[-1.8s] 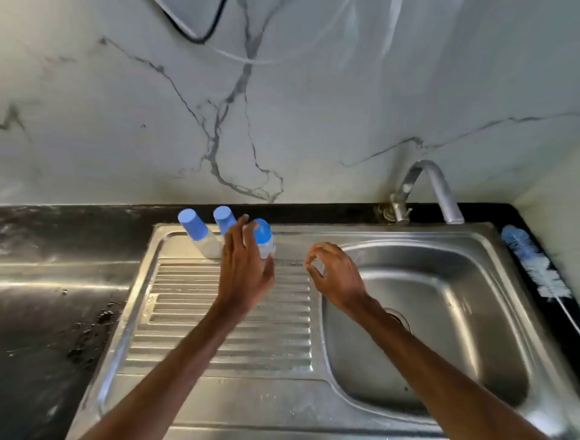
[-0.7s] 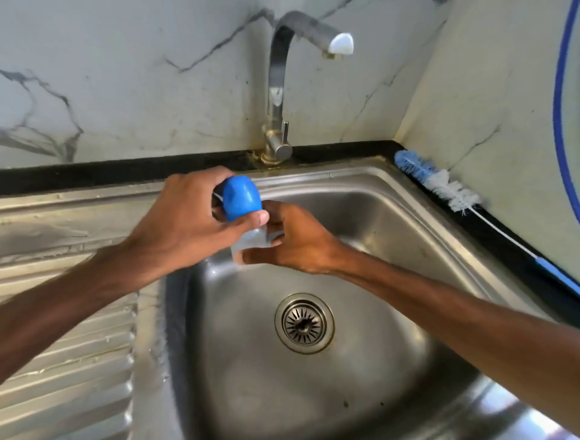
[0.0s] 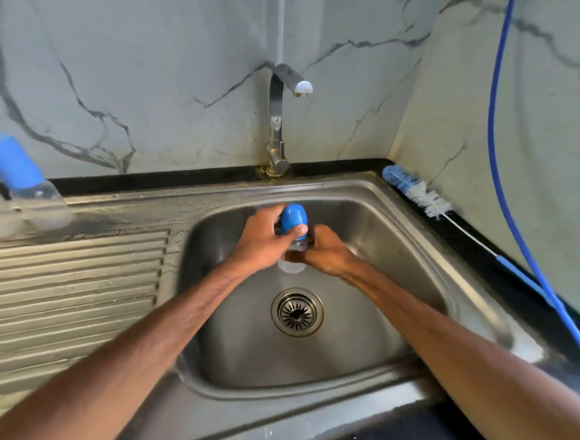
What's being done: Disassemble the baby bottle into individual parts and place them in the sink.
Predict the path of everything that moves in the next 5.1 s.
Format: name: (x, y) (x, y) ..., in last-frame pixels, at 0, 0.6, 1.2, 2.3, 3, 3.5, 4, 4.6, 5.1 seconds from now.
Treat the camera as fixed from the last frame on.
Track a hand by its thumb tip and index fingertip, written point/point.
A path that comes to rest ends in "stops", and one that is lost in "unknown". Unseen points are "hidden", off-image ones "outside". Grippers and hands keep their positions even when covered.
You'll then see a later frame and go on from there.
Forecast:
small clear baby bottle body: (293, 257) (282, 259) (284, 246) (279, 245) (276, 253) (275, 235) (271, 230) (262, 237) (275, 237)
dark blue domed bottle cap: (294, 220) (273, 220) (266, 220) (314, 205) (340, 263) (344, 271) stops
bright blue screw ring: hidden hidden hidden (292, 218) (290, 235) (291, 229) (302, 231) (289, 229) (301, 230)
clear silicone nipple: hidden hidden hidden (300, 205) (301, 222) (303, 219) (304, 224) (304, 230) (308, 232)
left hand: (304, 229)/(297, 215) (297, 218)/(279, 208) (289, 206)/(265, 223) (305, 242)/(300, 234) (300, 252)/(288, 230) (300, 247)/(284, 227) (288, 249)/(282, 222) (271, 206)/(275, 236) (284, 210)/(276, 240)
right hand: (283, 254)/(293, 248) (269, 258)/(280, 245) (267, 256)/(284, 227) (315, 203)/(299, 205) (343, 273)/(342, 257) (317, 201)/(314, 216) (295, 227)/(294, 226) (284, 242)/(284, 219) (297, 240)/(296, 222)

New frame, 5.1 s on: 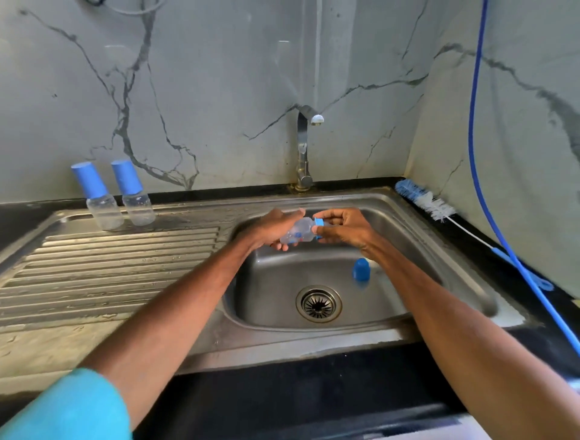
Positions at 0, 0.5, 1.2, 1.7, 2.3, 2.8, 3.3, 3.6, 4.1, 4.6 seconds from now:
small clear baby bottle body: (297, 231) (289, 233) (282, 241) (273, 261) (268, 272) hidden hidden hidden (257, 252) (257, 252)
bright blue screw ring: (318, 227) (313, 229) (305, 235) (305, 251) (304, 256) (304, 227) (308, 234) (307, 239) (311, 254) (307, 238)
clear silicone nipple: (323, 227) (326, 228) (317, 234) (315, 248) (315, 252) (315, 225) (320, 233) (319, 238) (322, 255) (315, 241)
left hand: (304, 210)/(299, 236) (298, 225)/(291, 234) (290, 235)/(283, 234) (277, 264)/(271, 245) (279, 273)/(272, 245) (308, 241)/(300, 222) (316, 242)/(313, 230) (314, 245)/(312, 236) (315, 263)/(317, 254) (307, 239)/(313, 234)
right hand: (314, 233)/(315, 220) (312, 239)/(308, 221) (303, 246)/(300, 227) (304, 264)/(297, 247) (303, 269)/(297, 253) (310, 227)/(308, 222) (319, 234)/(316, 229) (316, 239)/(313, 236) (320, 258)/(316, 255) (314, 240)/(311, 241)

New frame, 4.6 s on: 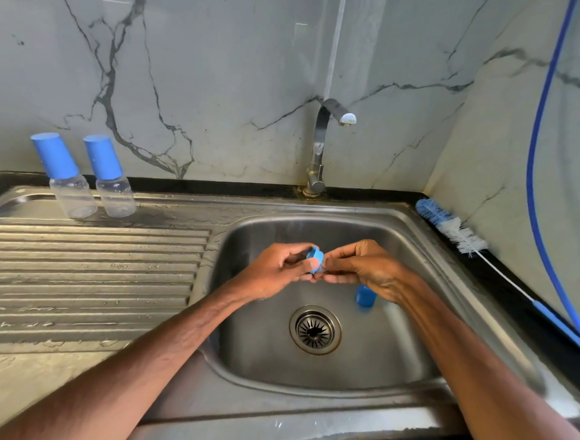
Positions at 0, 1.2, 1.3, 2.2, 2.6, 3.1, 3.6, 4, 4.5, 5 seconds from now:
bright blue screw ring: (315, 259) (295, 257) (297, 255) (303, 258) (302, 246) (303, 254) (294, 257) (292, 254) (289, 258) (284, 284)
clear silicone nipple: (324, 265) (307, 255) (307, 256) (308, 253) (308, 252) (302, 253) (306, 238) (323, 264) (304, 271) hidden
left hand: (315, 262)/(322, 255) (292, 245)/(304, 263) (292, 244)/(304, 259) (299, 246)/(310, 258) (309, 247)/(310, 243) (321, 263)/(314, 250) (311, 266)/(300, 255) (303, 268)/(291, 239) (299, 275)/(290, 245) (264, 268)/(276, 246)
right hand: (324, 264)/(319, 262) (307, 261)/(303, 243) (307, 258)/(305, 244) (312, 256)/(312, 248) (317, 253)/(311, 243) (310, 243)/(303, 244) (311, 239)/(311, 236) (332, 248)/(311, 249) (296, 251)/(294, 260) (281, 288)/(291, 277)

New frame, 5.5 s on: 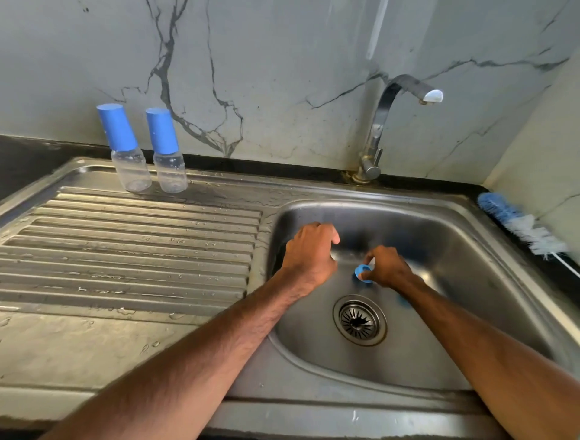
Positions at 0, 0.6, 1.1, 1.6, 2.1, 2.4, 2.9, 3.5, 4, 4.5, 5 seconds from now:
clear silicone nipple: hidden (342, 259) (336, 265) (331, 271) (326, 277) stops
tall clear baby bottle body: (170, 172) (170, 172) (170, 172) (170, 172) (170, 172) (170, 172) (171, 173) (171, 174) (226, 187) (251, 187) (322, 224)
light blue tall bottle cap: (161, 131) (161, 131) (161, 131) (161, 131) (161, 131) (161, 131) (161, 131) (163, 134) (228, 146) (264, 150) (323, 170)
baby bottle with light blue cap: (124, 149) (124, 149) (124, 149) (124, 149) (124, 149) (124, 149) (124, 149) (124, 149) (141, 152) (218, 159) (217, 158)
left hand: (326, 253)/(337, 236) (328, 248)/(334, 236) (332, 249)/(333, 234) (329, 248)/(331, 234) (324, 248)/(329, 239) (332, 232)/(328, 223) (190, 160)/(185, 138) (128, 176)/(107, 148) (163, 177)/(131, 158) (232, 188)/(202, 168) (306, 180)/(295, 169)
right hand: (360, 278)/(368, 268) (338, 257)/(343, 259) (333, 267)/(329, 265) (327, 275)/(330, 278) (351, 258)/(348, 260) (333, 251)/(326, 248) (244, 203)/(240, 204) (142, 164)/(178, 144) (206, 171)/(226, 160) (239, 171)/(261, 161) (308, 205)/(312, 194)

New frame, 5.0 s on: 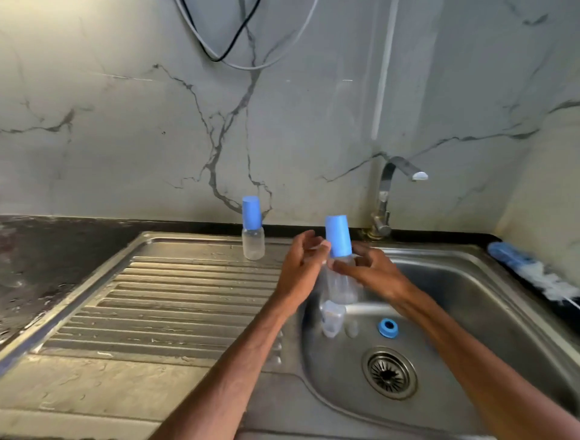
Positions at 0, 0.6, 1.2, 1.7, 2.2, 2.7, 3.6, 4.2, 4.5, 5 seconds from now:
tall clear baby bottle body: (342, 279) (382, 321) (369, 305) (364, 299) (356, 299) (351, 298) (359, 303) (361, 311) (364, 312) (365, 315)
light blue tall bottle cap: (338, 236) (367, 277) (401, 285) (422, 270) (415, 285) (428, 332) (448, 357) (428, 360) (446, 362) (442, 357)
light blue ring with nipple: hidden hidden hidden (382, 279) (375, 284) (366, 283) (375, 293) (380, 299) (382, 302) (384, 305)
left hand: (325, 244)/(316, 234) (379, 271)/(365, 271) (396, 306)/(391, 282) (394, 288)/(386, 294) (389, 297)/(377, 285) (381, 295)/(367, 284) (389, 306)/(375, 289) (395, 314)/(380, 296) (397, 318)/(383, 300) (397, 320)/(385, 302)
right hand: (328, 264)/(331, 255) (359, 307)/(378, 309) (393, 278)/(384, 289) (430, 257)/(414, 261) (411, 278)/(411, 278) (434, 338)/(434, 329) (445, 362)/(462, 339) (418, 349)/(421, 327) (444, 359)/(445, 336) (440, 358)/(451, 333)

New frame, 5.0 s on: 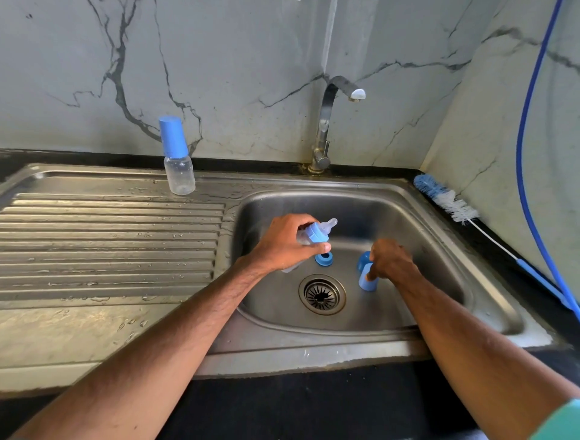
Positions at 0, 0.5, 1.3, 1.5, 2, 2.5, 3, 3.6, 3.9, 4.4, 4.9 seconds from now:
tall clear baby bottle body: (301, 243) (300, 245) (305, 236) (306, 229) (304, 233) (300, 230) (307, 218) (289, 215) (282, 265) (267, 272) (264, 275)
light blue tall bottle cap: (368, 277) (358, 277) (354, 280) stops
light blue ring with nipple: (318, 232) (318, 236) (323, 227) (326, 222) (326, 230) (329, 221) (337, 217) (341, 214) (333, 225) (327, 230) (324, 234)
left hand: (330, 245)/(320, 229) (329, 249)/(319, 233) (322, 253)/(309, 216) (321, 243)/(313, 218) (320, 246)/(314, 225) (309, 207)/(313, 228) (312, 214)/(300, 208) (287, 192)/(270, 219) (294, 269)/(266, 250) (271, 281)/(263, 240) (272, 285)/(264, 245)
right hand: (366, 278)/(377, 257) (355, 274)/(364, 253) (324, 226)/(321, 220) (330, 222)/(325, 217) (322, 225)/(316, 225) (326, 222)/(319, 212) (334, 215)/(328, 211) (339, 211)/(334, 209) (325, 225)/(326, 220) (318, 233)/(321, 228) (316, 239)/(319, 232)

